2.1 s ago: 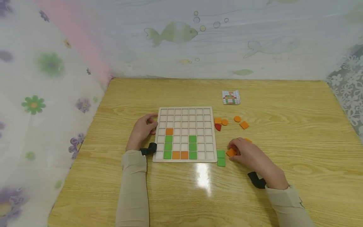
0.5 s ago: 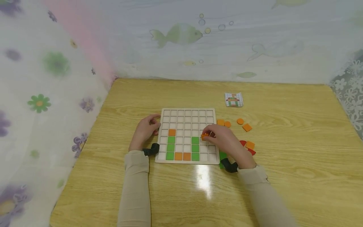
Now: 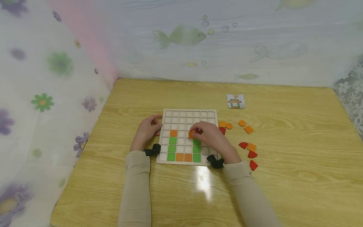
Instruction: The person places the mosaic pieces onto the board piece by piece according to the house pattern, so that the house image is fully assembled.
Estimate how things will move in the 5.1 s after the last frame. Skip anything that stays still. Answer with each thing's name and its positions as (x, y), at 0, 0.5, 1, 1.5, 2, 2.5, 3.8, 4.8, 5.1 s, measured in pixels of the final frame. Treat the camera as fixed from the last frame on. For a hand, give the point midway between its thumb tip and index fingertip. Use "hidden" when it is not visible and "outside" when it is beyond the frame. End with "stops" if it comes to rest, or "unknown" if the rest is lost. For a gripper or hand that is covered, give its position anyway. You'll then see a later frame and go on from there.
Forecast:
orange square tile: (192, 134) (184, 130) (181, 132) stops
right hand: (189, 134) (182, 130) (180, 131) (180, 132) (179, 130) (184, 135) (240, 143) (249, 147) (249, 146)

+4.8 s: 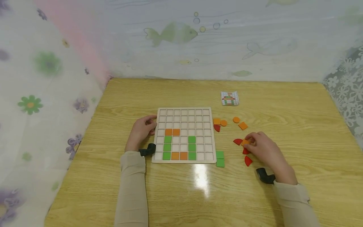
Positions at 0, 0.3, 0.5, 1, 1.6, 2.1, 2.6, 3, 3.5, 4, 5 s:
orange square tile: (245, 143) (246, 143) (247, 142) (243, 138) (219, 133) (200, 133) (188, 132) (184, 132) stops
right hand: (243, 143) (243, 143) (243, 142) (239, 138) (214, 134) (196, 131) (186, 129) (182, 129) (182, 130) (185, 129) (216, 122)

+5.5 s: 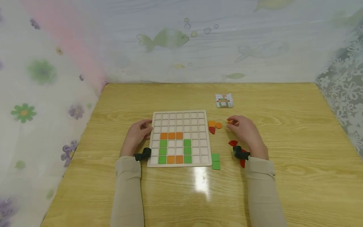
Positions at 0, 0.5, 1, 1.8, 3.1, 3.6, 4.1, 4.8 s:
orange square tile: hidden (238, 126) (238, 127) (220, 129) (187, 135) stops
right hand: (225, 123) (234, 126) (237, 126) (218, 127) (185, 133) (185, 134) (199, 137) (223, 147)

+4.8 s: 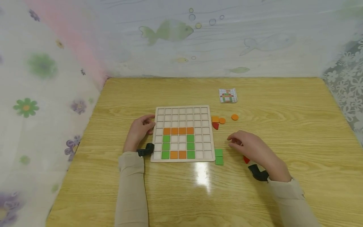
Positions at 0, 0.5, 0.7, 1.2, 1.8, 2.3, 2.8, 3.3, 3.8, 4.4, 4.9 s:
red quarter-circle tile: (246, 160) (246, 160) (246, 160) (248, 158) (248, 159) (245, 156) (225, 136) (209, 127) (199, 129) stops
right hand: (226, 143) (239, 155) (241, 157) (244, 160) (245, 160) (240, 157) (222, 139) (204, 131) (194, 128) (193, 130) (195, 128)

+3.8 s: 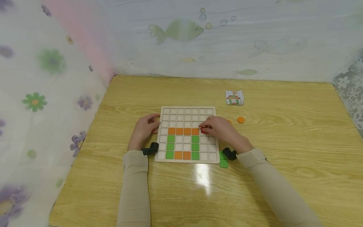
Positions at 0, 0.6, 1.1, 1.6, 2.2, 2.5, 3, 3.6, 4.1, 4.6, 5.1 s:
red quarter-circle tile: (252, 152) (252, 152) (252, 152) (252, 152) (252, 152) (252, 152) (252, 152) (253, 152) (248, 153) (242, 149) (232, 139)
right hand: (199, 129) (198, 131) (200, 129) (209, 128) (229, 132) (236, 136) (247, 147) (250, 152) (246, 153) (237, 151) (226, 144)

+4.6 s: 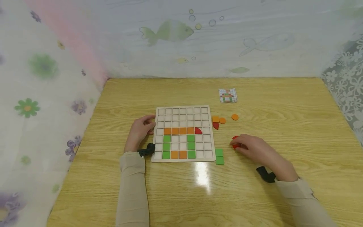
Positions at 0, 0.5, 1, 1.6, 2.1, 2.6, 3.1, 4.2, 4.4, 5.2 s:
red quarter-circle tile: (236, 146) (226, 137) (203, 132) (176, 131) (164, 130) (159, 131) stops
right hand: (231, 148) (221, 141) (199, 134) (174, 131) (162, 128) (158, 129) (158, 130) (179, 126) (183, 126) (207, 136)

